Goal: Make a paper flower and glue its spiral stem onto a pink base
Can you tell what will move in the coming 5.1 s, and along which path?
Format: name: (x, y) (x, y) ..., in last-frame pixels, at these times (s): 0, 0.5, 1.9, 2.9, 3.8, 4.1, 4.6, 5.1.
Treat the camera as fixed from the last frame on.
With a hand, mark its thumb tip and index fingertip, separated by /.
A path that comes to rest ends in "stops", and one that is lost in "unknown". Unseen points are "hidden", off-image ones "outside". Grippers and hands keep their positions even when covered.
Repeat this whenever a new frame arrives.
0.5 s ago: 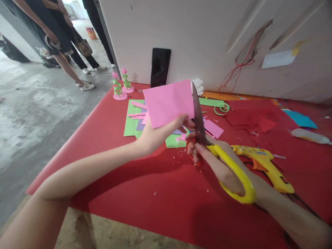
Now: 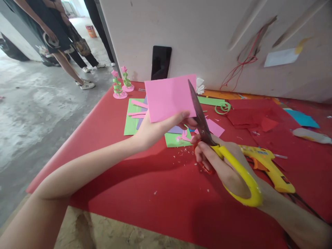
scissors with yellow and red handles: (212, 142) (209, 144) (217, 140) (220, 138) (218, 136) (219, 137) (215, 135) (218, 136)
folded pink paper: (170, 98) (172, 94) (184, 84) (190, 89) (193, 97) (186, 95) (190, 109) (187, 111)
left hand: (193, 108)/(193, 119) (190, 106)/(187, 118) (182, 104)/(178, 105) (169, 100)/(165, 103) (179, 105)/(177, 112) (170, 93)/(176, 91) (179, 104)/(183, 102) (176, 104)/(183, 101)
right hand: (197, 139)/(190, 146) (193, 143)/(186, 147) (200, 134)/(190, 142) (203, 134)/(199, 148) (205, 132)/(196, 140) (203, 133)/(199, 149) (202, 134)/(191, 142) (202, 131)/(198, 151)

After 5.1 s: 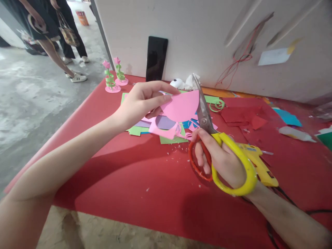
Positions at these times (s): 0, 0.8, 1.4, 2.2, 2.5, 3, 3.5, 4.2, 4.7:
scissors with yellow and red handles: (212, 132) (221, 128) (211, 139) (202, 150) (203, 149) (205, 149) (206, 149) (205, 142) (205, 144)
folded pink paper: (182, 106) (190, 149) (179, 103) (170, 92) (170, 94) (170, 96) (169, 94) (166, 88) (172, 96)
left hand: (171, 98)/(177, 96) (192, 162)/(179, 167) (193, 115)/(178, 135) (185, 102)/(178, 127) (185, 105)/(179, 126) (186, 106)/(181, 124) (186, 104)/(179, 123) (181, 99)/(167, 120) (188, 106)/(170, 131)
right hand: (196, 127)/(191, 147) (195, 132)/(203, 143) unknown

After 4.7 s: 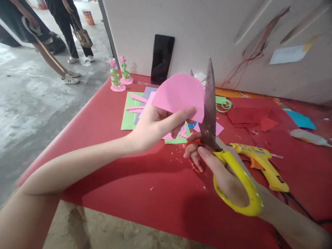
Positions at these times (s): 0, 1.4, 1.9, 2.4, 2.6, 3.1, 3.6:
scissors with yellow and red handles: (213, 145) (220, 145) (214, 141) (218, 141) (219, 140) (221, 138) (216, 138)
folded pink paper: (181, 95) (179, 85) (182, 81) (190, 99) (187, 98) (186, 88) (189, 103)
left hand: (196, 106)/(177, 131) (188, 105)/(160, 118) (184, 97)/(161, 117) (199, 117)/(170, 131) (193, 113)/(169, 125) (178, 95)/(161, 111) (184, 109)/(158, 117)
right hand: (195, 142)/(185, 142) (202, 142)/(198, 152) (192, 141)/(187, 142) (202, 139)/(195, 147) (202, 137)/(195, 146) (202, 136)/(199, 149) (199, 136)/(189, 140)

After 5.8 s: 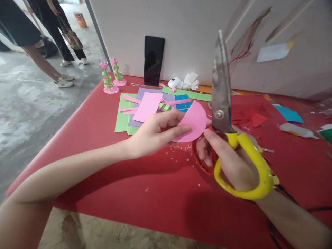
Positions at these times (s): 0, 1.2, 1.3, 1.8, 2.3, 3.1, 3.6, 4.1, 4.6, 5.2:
scissors with yellow and red handles: (225, 131) (210, 136) (210, 136) (210, 136) (213, 134) (211, 135) (213, 134) (215, 130) (210, 134) (210, 135)
folded pink paper: (192, 122) (180, 103) (180, 103) (179, 103) (178, 103) (182, 114) (182, 114) (178, 105) (174, 104) (174, 104)
left hand: (198, 129)/(185, 132) (182, 110)/(176, 116) (183, 110)/(176, 116) (180, 109)/(172, 117) (177, 108)/(170, 115) (180, 118)/(172, 125) (180, 119)/(171, 125) (191, 110)/(181, 108) (189, 105)/(175, 113) (188, 108)/(177, 107)
right hand: (201, 127)/(200, 147) (195, 135)/(191, 137) (194, 134)/(190, 138) (194, 133)/(193, 138) (194, 134)/(188, 132) (196, 133)/(190, 139) (197, 133)/(199, 142) (198, 131)/(195, 133) (193, 134)/(193, 137) (195, 134)/(193, 140)

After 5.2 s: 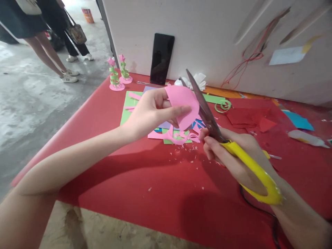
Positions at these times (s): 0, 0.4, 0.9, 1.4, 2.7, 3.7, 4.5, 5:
scissors with yellow and red handles: (219, 138) (220, 138) (221, 138) (221, 137) (218, 139) (226, 129) (234, 136) (228, 129)
folded pink paper: (184, 104) (183, 102) (181, 101) (179, 97) (187, 108) (191, 104) (201, 135) (187, 102)
left hand: (199, 109)/(188, 108) (191, 107)/(185, 107) (186, 108)/(183, 106) (182, 102)/(181, 103) (189, 115)/(181, 119) (189, 110)/(187, 115) (208, 145)/(199, 150) (206, 108)/(191, 117)
right hand: (204, 137)/(200, 142) (204, 137)/(203, 144) (202, 140)/(213, 150) (203, 137)/(213, 153) (203, 136)/(201, 149) (210, 127)/(210, 146) (205, 140)/(211, 145) (205, 130)/(197, 129)

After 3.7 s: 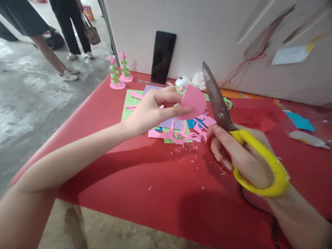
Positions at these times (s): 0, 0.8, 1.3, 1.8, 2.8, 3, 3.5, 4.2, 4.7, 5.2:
scissors with yellow and red handles: (228, 129) (236, 136) (230, 129) (218, 139) (218, 143) (218, 142) (218, 142) (226, 140) (216, 142) (213, 142)
folded pink paper: (192, 102) (203, 135) (189, 100) (185, 97) (181, 98) (182, 99) (183, 101) (184, 102) (180, 96) (179, 97)
left hand: (191, 109)/(188, 114) (210, 145)/(200, 149) (209, 107)/(192, 115) (206, 99)/(188, 107) (201, 96)/(191, 122) (203, 99)/(195, 123) (209, 103)/(195, 124) (214, 104)/(191, 127) (196, 96)/(193, 114) (201, 98)/(194, 117)
right hand: (212, 126)/(211, 145) (207, 139)/(212, 144) (206, 129)/(198, 128) (203, 137)/(196, 140) (199, 139)/(193, 144) (201, 140)/(194, 144) (201, 139)/(193, 146) (205, 137)/(199, 144) (200, 140)/(193, 142) (197, 140)/(190, 144)

